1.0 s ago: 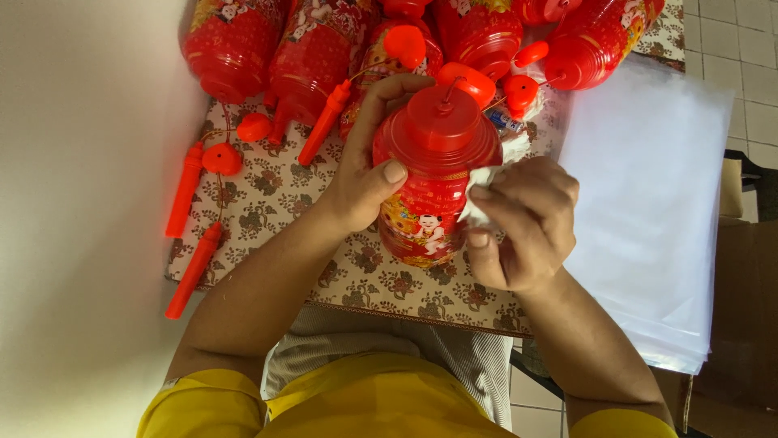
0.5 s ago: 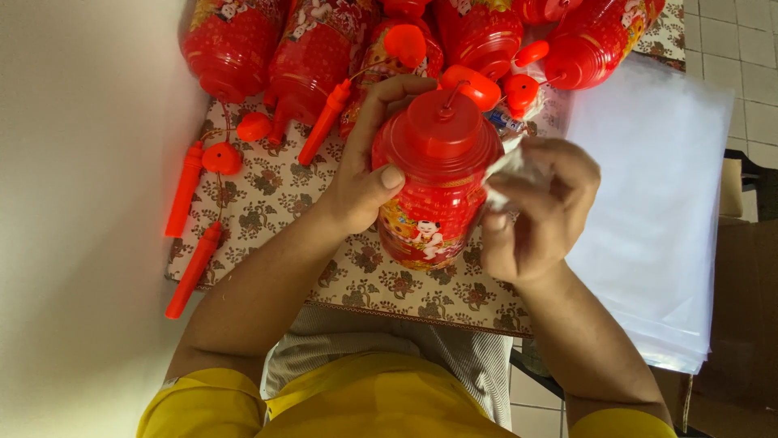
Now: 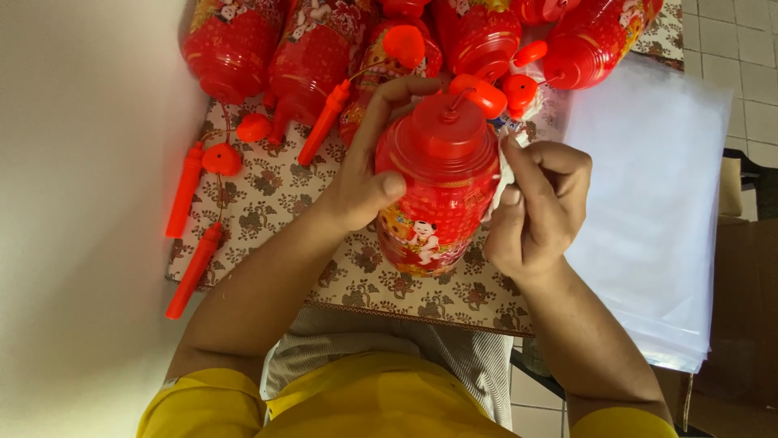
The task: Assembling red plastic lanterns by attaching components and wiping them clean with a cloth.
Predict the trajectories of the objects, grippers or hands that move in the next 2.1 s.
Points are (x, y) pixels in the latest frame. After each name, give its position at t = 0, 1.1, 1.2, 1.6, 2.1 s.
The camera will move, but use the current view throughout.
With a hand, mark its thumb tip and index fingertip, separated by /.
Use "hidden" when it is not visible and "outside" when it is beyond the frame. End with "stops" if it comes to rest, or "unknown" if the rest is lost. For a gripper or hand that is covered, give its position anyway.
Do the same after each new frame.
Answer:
left hand: (399, 186)/(433, 90) (407, 188)/(438, 96) (413, 208)/(436, 101) (411, 172)/(435, 93) (423, 174)/(429, 89)
right hand: (515, 191)/(513, 141) (496, 213)/(500, 175) (513, 205)/(511, 147) (490, 211)/(501, 154) (483, 208)/(503, 149)

